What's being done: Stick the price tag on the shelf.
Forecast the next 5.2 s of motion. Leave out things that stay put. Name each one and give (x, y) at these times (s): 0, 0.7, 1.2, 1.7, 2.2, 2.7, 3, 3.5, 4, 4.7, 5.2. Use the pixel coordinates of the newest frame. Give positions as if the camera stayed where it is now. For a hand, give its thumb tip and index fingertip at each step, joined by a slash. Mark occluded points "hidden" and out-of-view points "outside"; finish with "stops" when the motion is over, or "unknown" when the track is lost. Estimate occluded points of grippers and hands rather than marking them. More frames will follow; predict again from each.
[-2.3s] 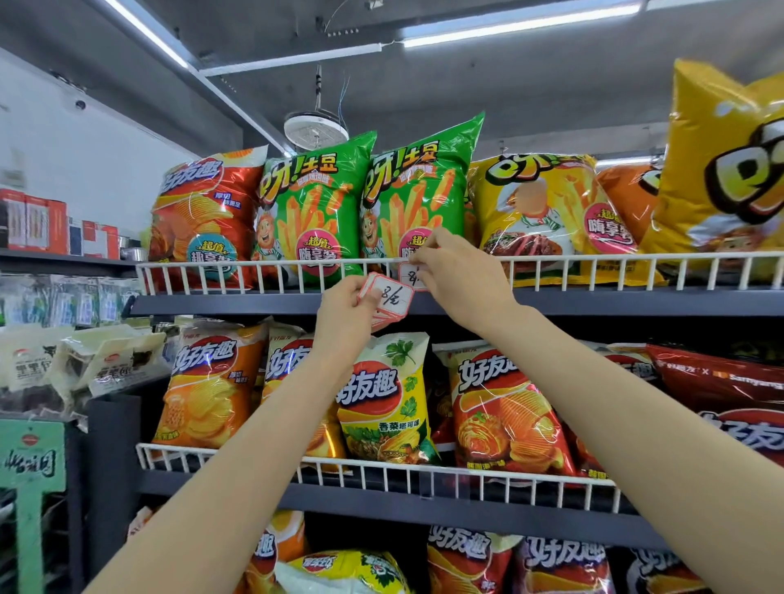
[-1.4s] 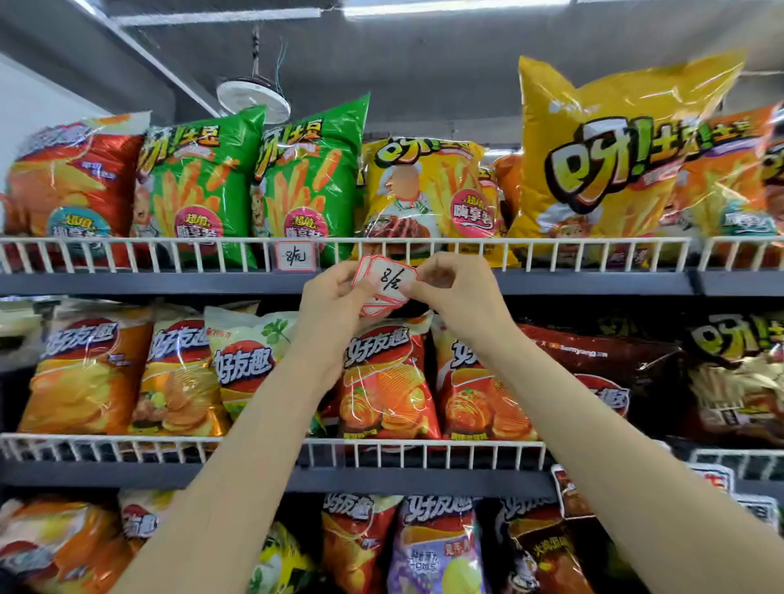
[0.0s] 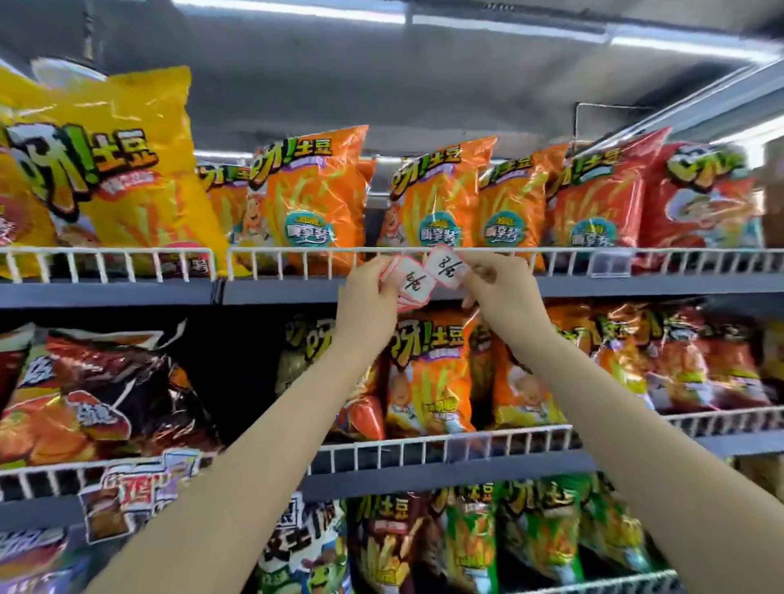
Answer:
stack of red-bordered price tags: (408, 284) (615, 282) (627, 285) (613, 286) (612, 290) (612, 289) (613, 290) (612, 290) (612, 290) (619, 276) (769, 294)
8 yuan price tag: (447, 266) (647, 244) (627, 253) (606, 249) (615, 261) (609, 263) (615, 264) (612, 265) (607, 266) (625, 266) (616, 265)
10 yuan price tag: (412, 282) (617, 280) (628, 283) (615, 283) (614, 288) (614, 287) (615, 288) (614, 288) (614, 288) (621, 271) (782, 289)
left hand: (398, 269)/(403, 284) (613, 268)/(603, 255) (628, 272)/(615, 257) (617, 271)/(603, 255) (614, 276)/(604, 254) (614, 276)/(604, 254) (616, 276)/(606, 252) (614, 277)/(602, 252) (614, 277)/(602, 252) (618, 261)/(606, 251) (770, 283)/(763, 276)
right hand: (463, 267)/(449, 264) (672, 237)/(659, 252) (658, 241)/(638, 242) (634, 245)/(616, 232) (634, 256)/(631, 236) (632, 246)/(625, 236) (635, 259)/(628, 232) (636, 258)/(629, 238) (630, 254)/(619, 240) (650, 259)/(630, 244) outside

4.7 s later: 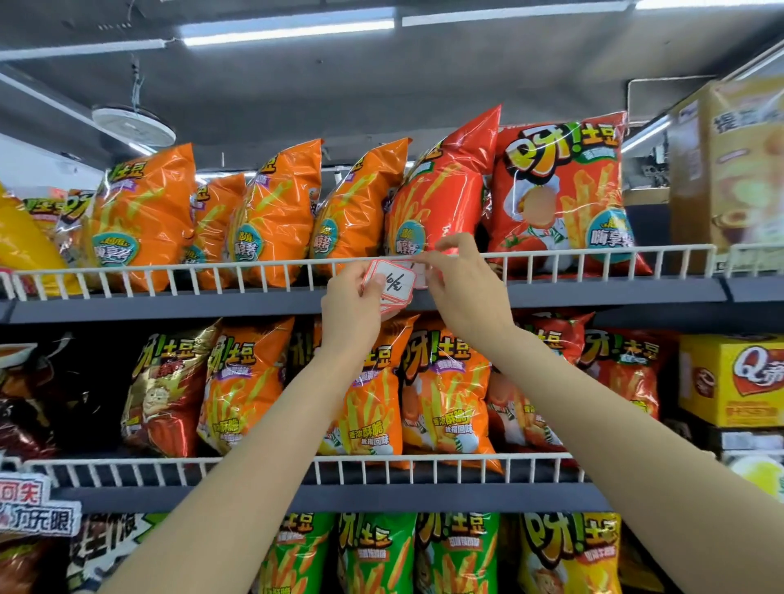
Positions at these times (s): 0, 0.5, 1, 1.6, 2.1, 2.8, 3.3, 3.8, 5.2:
stack of red-bordered price tags: (391, 287) (561, 307) outside outside outside outside outside outside outside
10 yuan price tag: (393, 282) (566, 300) (782, 300) outside outside outside outside outside outside
left hand: (377, 271)/(379, 259) (553, 292)/(556, 284) (776, 295)/outside outside outside outside outside outside outside
right hand: (429, 266)/(416, 249) (586, 298)/(603, 309) outside outside outside outside outside outside outside

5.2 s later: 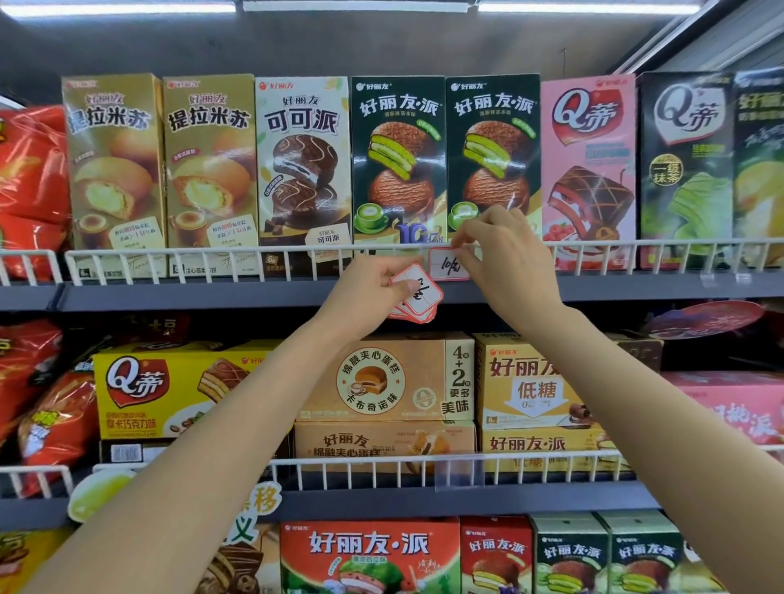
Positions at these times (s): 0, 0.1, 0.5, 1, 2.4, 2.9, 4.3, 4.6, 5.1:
stack of red-bordered price tags: (415, 295) (415, 295) (417, 290) (417, 273) (429, 486) (444, 503) (431, 510) stops
9 yuan price tag: (418, 290) (418, 290) (419, 285) (420, 266) (464, 436) (465, 452) (460, 474) stops
7 yuan price tag: hidden hidden hidden hidden (431, 484) (446, 503) (432, 509) stops
left hand: (415, 283)/(421, 251) (417, 283)/(421, 251) (417, 279)/(419, 245) (408, 257)/(415, 247) (417, 484)/(427, 469) (433, 500)/(432, 462) (416, 498)/(436, 468) stops
right hand: (459, 240)/(459, 237) (461, 245)/(461, 244) (474, 274)/(468, 259) (463, 249)/(459, 234) (481, 428)/(469, 430) (481, 443)/(463, 432) (485, 469)/(471, 447) (467, 454)/(472, 451) (493, 479)/(473, 450)

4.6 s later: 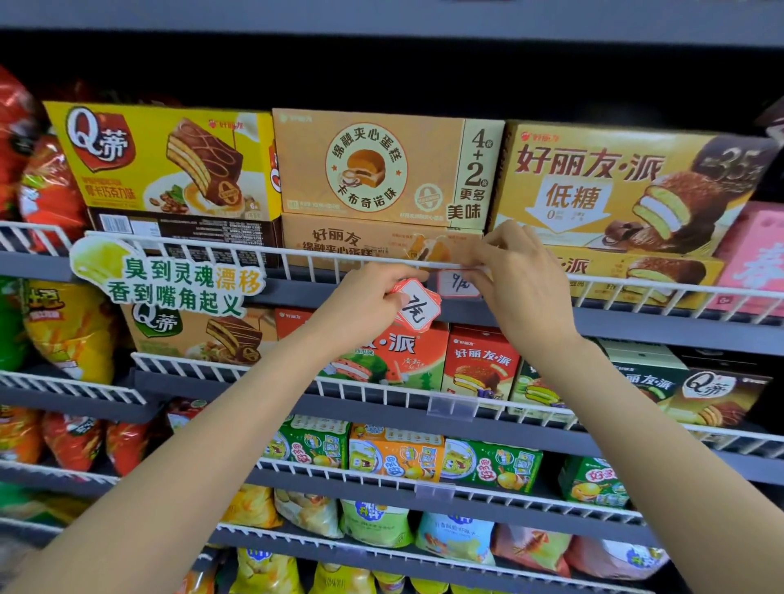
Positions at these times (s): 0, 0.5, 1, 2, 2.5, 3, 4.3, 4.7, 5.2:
stack of red-bordered price tags: (416, 305) (417, 305) (415, 309) (417, 307) (419, 309) (416, 309) (421, 307) (420, 308) (388, 292)
9 yuan price tag: (458, 283) (459, 284) (456, 286) (460, 284) (460, 285) (458, 285) (452, 284) (451, 283) (425, 281)
7 yuan price tag: (418, 305) (418, 305) (416, 309) (418, 307) (420, 309) (417, 309) (422, 307) (421, 308) (392, 290)
left hand: (405, 292)/(428, 272) (404, 294)/(428, 273) (402, 295)/(428, 276) (406, 293)/(428, 272) (405, 299)/(430, 277) (404, 300)/(429, 276) (410, 297)/(428, 264) (410, 294)/(429, 261) (381, 284)/(395, 269)
right hand: (467, 263)/(473, 261) (491, 293)/(474, 261) (484, 295)/(473, 275) (494, 270)/(494, 265) (482, 285)/(481, 282) (484, 281)/(481, 283) (469, 292)/(472, 293) (464, 282)/(471, 280) (405, 277)/(409, 282)

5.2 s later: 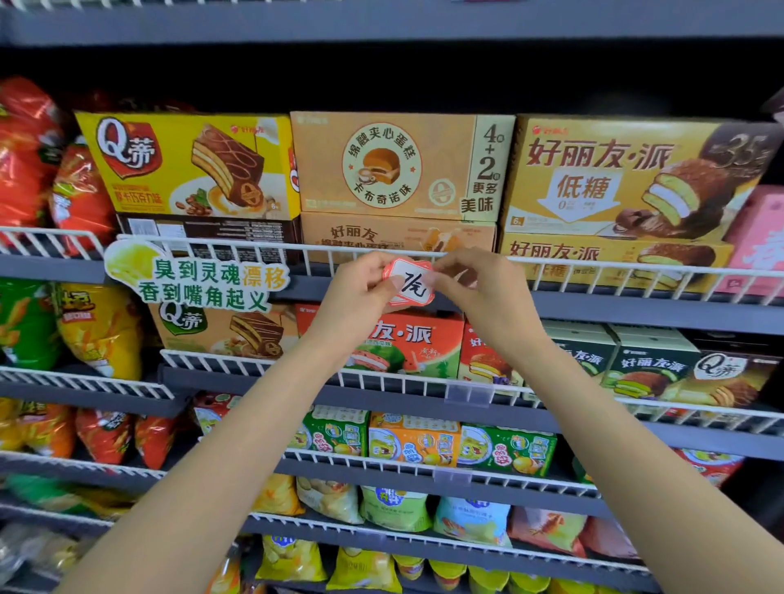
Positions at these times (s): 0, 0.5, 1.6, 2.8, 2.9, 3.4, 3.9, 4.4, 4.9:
stack of red-bordered price tags: (408, 284) (194, 280) outside outside outside outside outside outside outside
9 yuan price tag: (445, 272) (416, 270) hidden hidden hidden hidden hidden hidden hidden
7 yuan price tag: (412, 282) (175, 272) outside outside outside outside outside outside outside
left hand: (400, 277)/(414, 262) (181, 267)/(197, 254) outside outside outside outside outside outside outside
right hand: (424, 270)/(428, 274) (207, 266)/(213, 275) outside outside outside outside outside outside outside

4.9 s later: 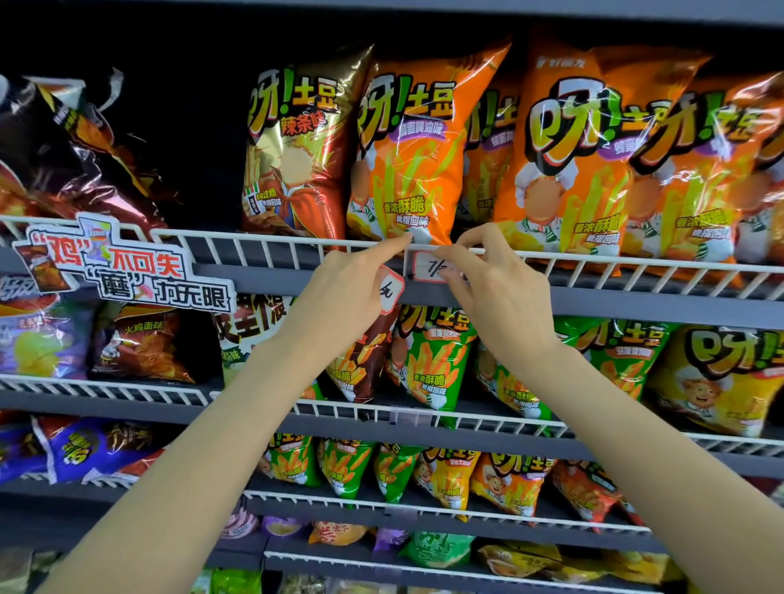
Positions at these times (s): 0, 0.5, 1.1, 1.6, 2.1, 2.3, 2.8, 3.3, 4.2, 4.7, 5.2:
stack of red-bordered price tags: (388, 289) (390, 293) (396, 289) (389, 291) (377, 298) (378, 291) (168, 331) outside outside outside outside
7 yuan price tag: (432, 266) (435, 268) (439, 269) (438, 269) (438, 271) (441, 271) (391, 277) hidden hidden hidden hidden
6 yuan price tag: (390, 288) (391, 292) (397, 287) (391, 290) (379, 296) (379, 290) (179, 321) outside outside outside outside
left hand: (376, 260)/(409, 219) (373, 265)/(409, 229) (380, 264)/(392, 247) (364, 264)/(384, 257) (356, 272)/(381, 264) (357, 265)/(377, 259) (160, 304)/(177, 293) outside outside outside outside
right hand: (449, 269)/(445, 255) (469, 265)/(457, 259) (451, 256)/(443, 250) (460, 301)/(441, 272) (441, 273)/(436, 246) (434, 269)/(430, 244) (184, 304)/(197, 316) outside outside outside outside

